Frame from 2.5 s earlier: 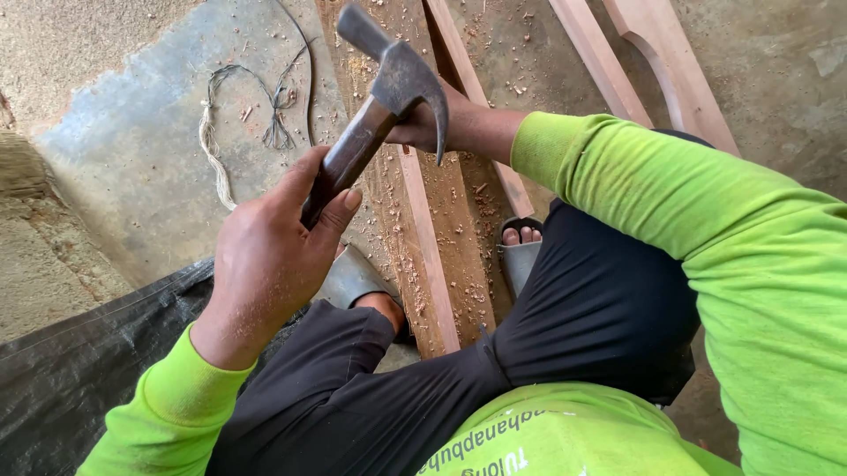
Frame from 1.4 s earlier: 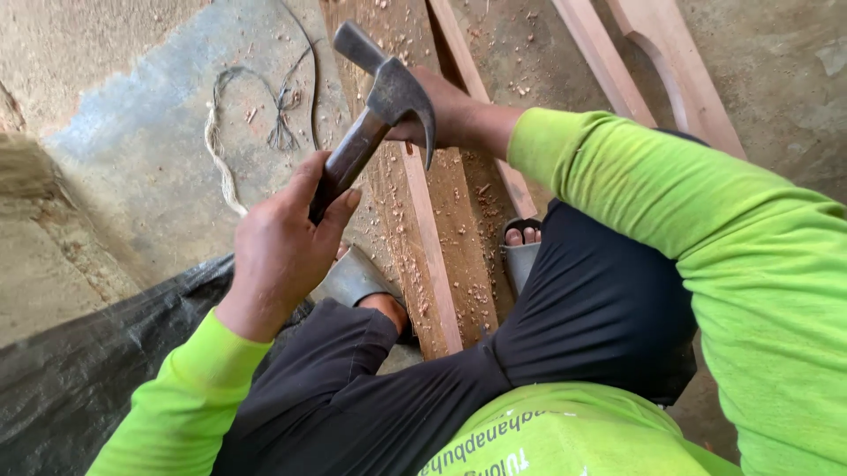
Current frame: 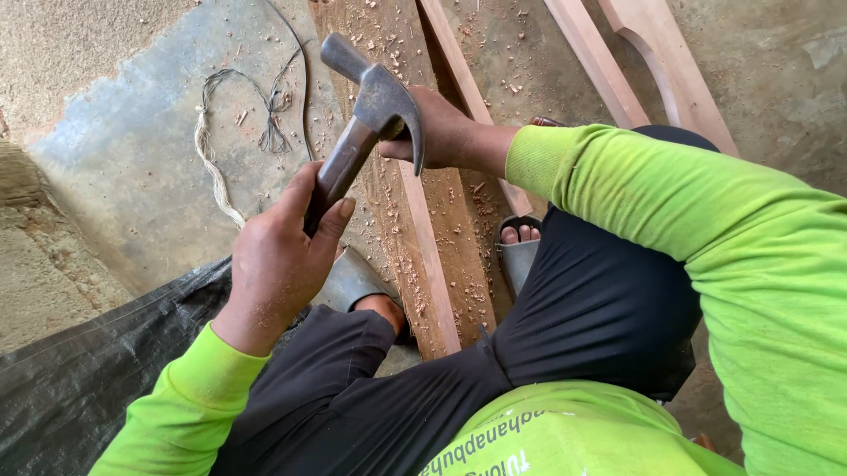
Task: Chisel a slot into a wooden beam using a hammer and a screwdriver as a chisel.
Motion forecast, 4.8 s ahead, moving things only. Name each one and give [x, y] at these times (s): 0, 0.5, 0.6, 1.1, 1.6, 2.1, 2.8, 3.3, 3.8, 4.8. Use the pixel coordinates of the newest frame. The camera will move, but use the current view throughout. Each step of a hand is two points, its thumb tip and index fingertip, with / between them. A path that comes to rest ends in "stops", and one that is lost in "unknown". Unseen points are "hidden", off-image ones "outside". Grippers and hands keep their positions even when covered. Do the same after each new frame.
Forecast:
claw hammer: [361, 135] [370, 137] [380, 140] [368, 136] [372, 152] [373, 139] [370, 138] [358, 133] [355, 124] [301, 259]
wooden-handled chisel: hidden hidden hidden hidden hidden hidden hidden [397, 68] [380, 53] [333, 12]
left hand: [348, 204]/[323, 161] [352, 210]/[329, 167] [357, 216]/[332, 168] [353, 211]/[334, 172] [352, 211]/[326, 165] [353, 222]/[327, 169] [352, 217]/[325, 165] [349, 205]/[333, 175] [341, 197]/[313, 150] [316, 268]/[305, 281]
right hand: [382, 152]/[383, 122] [378, 155]/[378, 127] [377, 158]/[379, 136] [394, 144]/[391, 108] [388, 154]/[390, 129] [380, 159]/[378, 133] [391, 149]/[387, 123] [386, 134]/[378, 106] [376, 133]/[380, 112] [313, 60]/[330, 30]

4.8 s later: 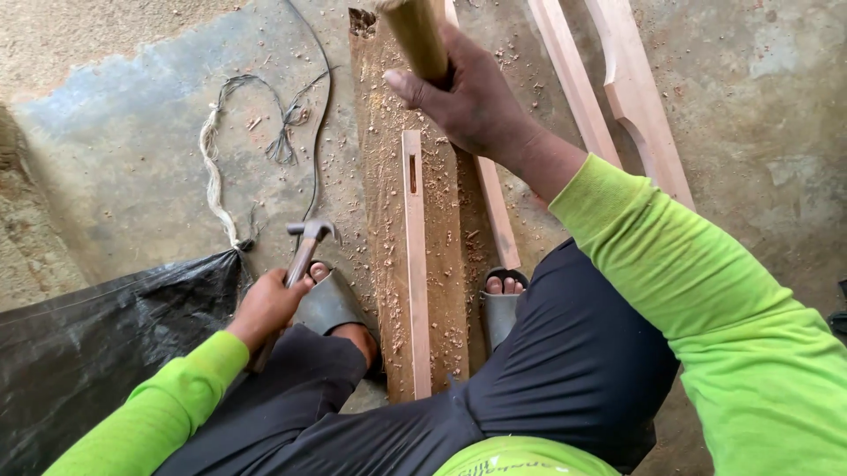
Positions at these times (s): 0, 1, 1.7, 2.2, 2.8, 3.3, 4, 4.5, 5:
claw hammer: [299, 264] [321, 290] [331, 278] [331, 276] [298, 232] [337, 143] [415, 148] [427, 127] [431, 120]
wooden-handled chisel: [421, 46] [468, 99] [454, 131] [457, 139] [401, 142] [428, 131] [434, 127] [438, 109] [449, 112]
left hand: [314, 276]/[297, 287] [318, 316]/[301, 311] [326, 303]/[312, 298] [320, 303]/[311, 296] [291, 268]/[276, 267] [320, 194]/[303, 168] [388, 197]/[373, 161] [407, 172]/[387, 133] [398, 177]/[392, 110]
right hand: [391, 84]/[410, 61] [438, 140]/[420, 121] [431, 160]/[421, 148] [432, 172]/[421, 154] [403, 174]/[408, 146] [409, 165]/[407, 150] [421, 172]/[409, 153] [401, 140]/[410, 121] [417, 154]/[417, 138]

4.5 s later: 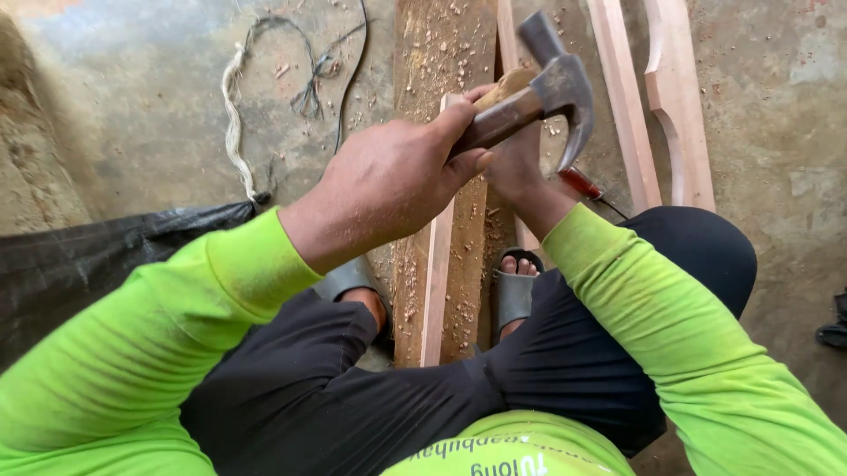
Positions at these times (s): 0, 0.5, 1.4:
left hand: [483, 160]/[463, 116] [482, 166]/[483, 94] [473, 161]/[461, 105]
right hand: [456, 120]/[467, 101] [467, 136]/[470, 119] [464, 131]/[469, 111]

